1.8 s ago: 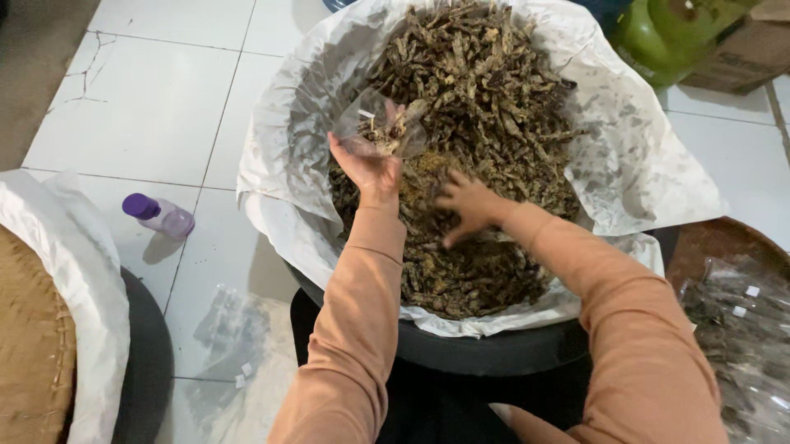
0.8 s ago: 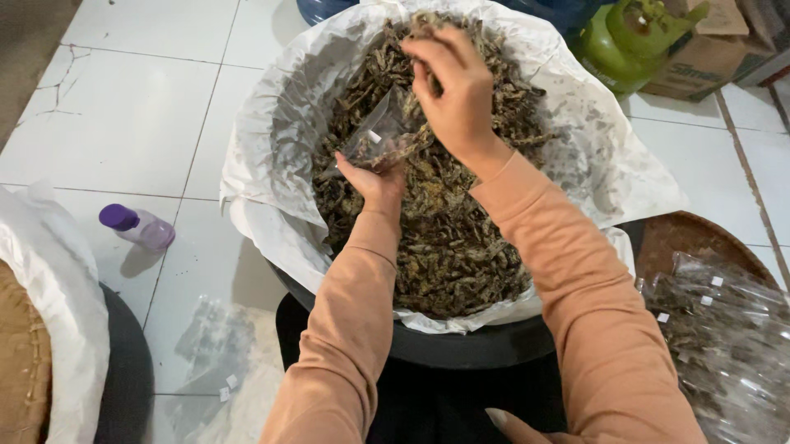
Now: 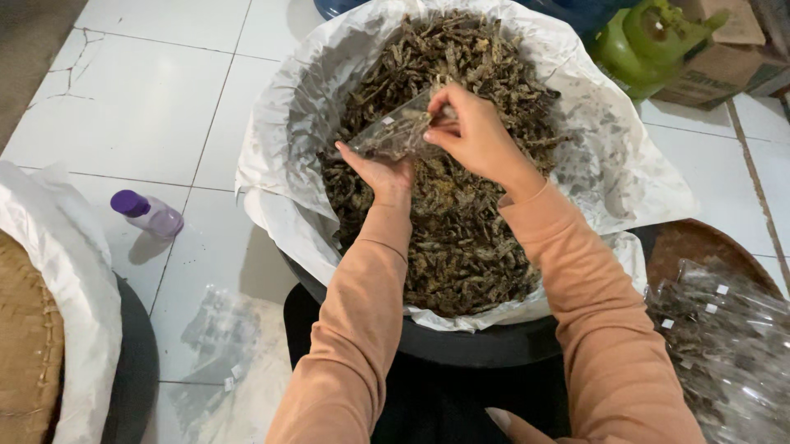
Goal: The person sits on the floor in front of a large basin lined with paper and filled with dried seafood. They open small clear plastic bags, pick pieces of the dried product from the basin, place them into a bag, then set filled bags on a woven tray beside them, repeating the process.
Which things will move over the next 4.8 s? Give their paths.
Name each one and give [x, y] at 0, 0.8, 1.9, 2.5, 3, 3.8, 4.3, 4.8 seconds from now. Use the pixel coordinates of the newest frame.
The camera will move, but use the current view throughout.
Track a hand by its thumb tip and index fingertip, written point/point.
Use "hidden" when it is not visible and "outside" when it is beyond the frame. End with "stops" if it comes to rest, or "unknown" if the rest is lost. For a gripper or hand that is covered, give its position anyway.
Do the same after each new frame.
clear plastic bag with white label: [397, 130] [396, 133] [412, 118] [394, 119] [377, 131] [415, 142] [425, 142] [433, 144]
left hand: [336, 145]/[371, 121] [361, 118]/[388, 111] [400, 117]/[415, 114] [373, 117]/[386, 112] [340, 119]/[360, 110] [385, 130]/[400, 125] [401, 134]/[411, 133] [410, 137]/[420, 135]
right hand: [427, 131]/[436, 108] [435, 184]/[414, 171] [449, 158]/[457, 113] [437, 175]/[421, 149] [458, 161]/[461, 156] [457, 173]/[455, 160] [471, 159]/[471, 151] [478, 156]/[477, 148]

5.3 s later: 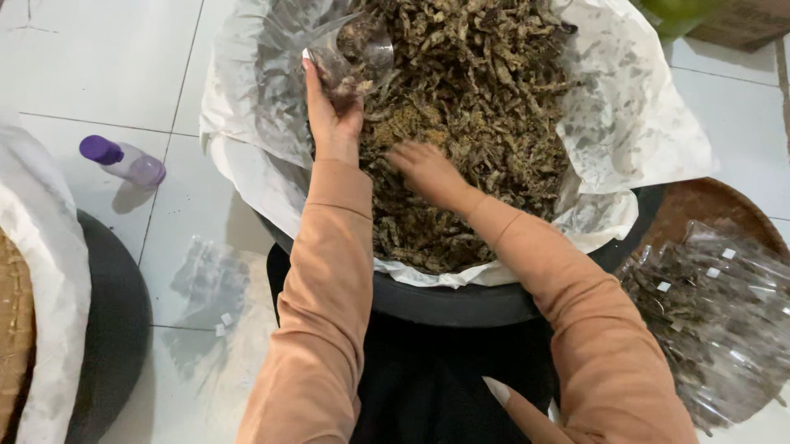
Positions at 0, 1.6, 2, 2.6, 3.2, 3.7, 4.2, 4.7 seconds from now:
clear plastic bag with white label: [351, 55] [703, 316] [666, 363] [686, 361] stops
clear plastic bag with white label: hidden hidden hidden [213, 271] [237, 189] [433, 98] [411, 89] [415, 67]
right hand: [410, 170]/[391, 153] [669, 361]/[692, 315] [679, 380]/[666, 358] [737, 365]/[746, 350] [608, 131]/[596, 135] [512, 82]/[508, 70] [502, 83]/[500, 74] [439, 125]/[425, 89]

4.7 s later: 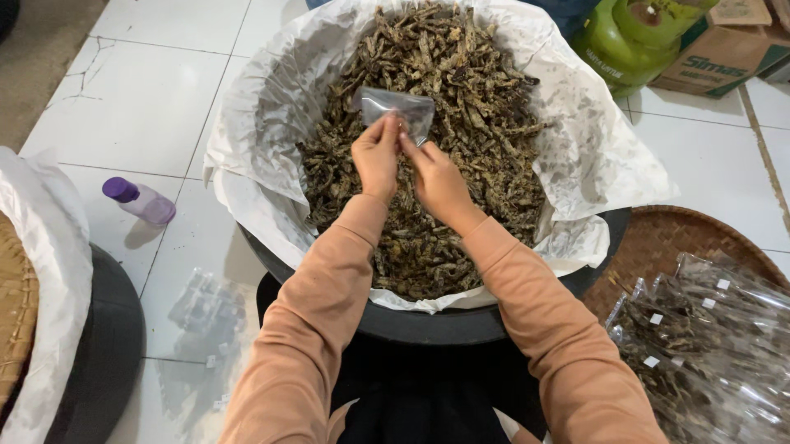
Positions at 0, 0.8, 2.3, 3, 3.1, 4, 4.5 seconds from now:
clear plastic bag with white label: [396, 115] [492, 141] [353, 103] [371, 106] [370, 109] [312, 94] [346, 101]
handful of dried seafood pieces: hidden hidden [374, 169] [420, 21] [407, 32] [326, 100] [362, 99]
left hand: [392, 119]/[394, 108] [482, 170]/[450, 109] [285, 115]/[315, 113] [319, 124]/[356, 124] [314, 125]/[352, 118] [239, 120]/[278, 96] [279, 119]/[316, 101]
right hand: [418, 163]/[403, 132] [474, 115]/[495, 78] [373, 184]/[363, 161] [373, 52]/[396, 44] [371, 65]/[384, 50] [364, 246]/[335, 195] [391, 269]/[366, 257]

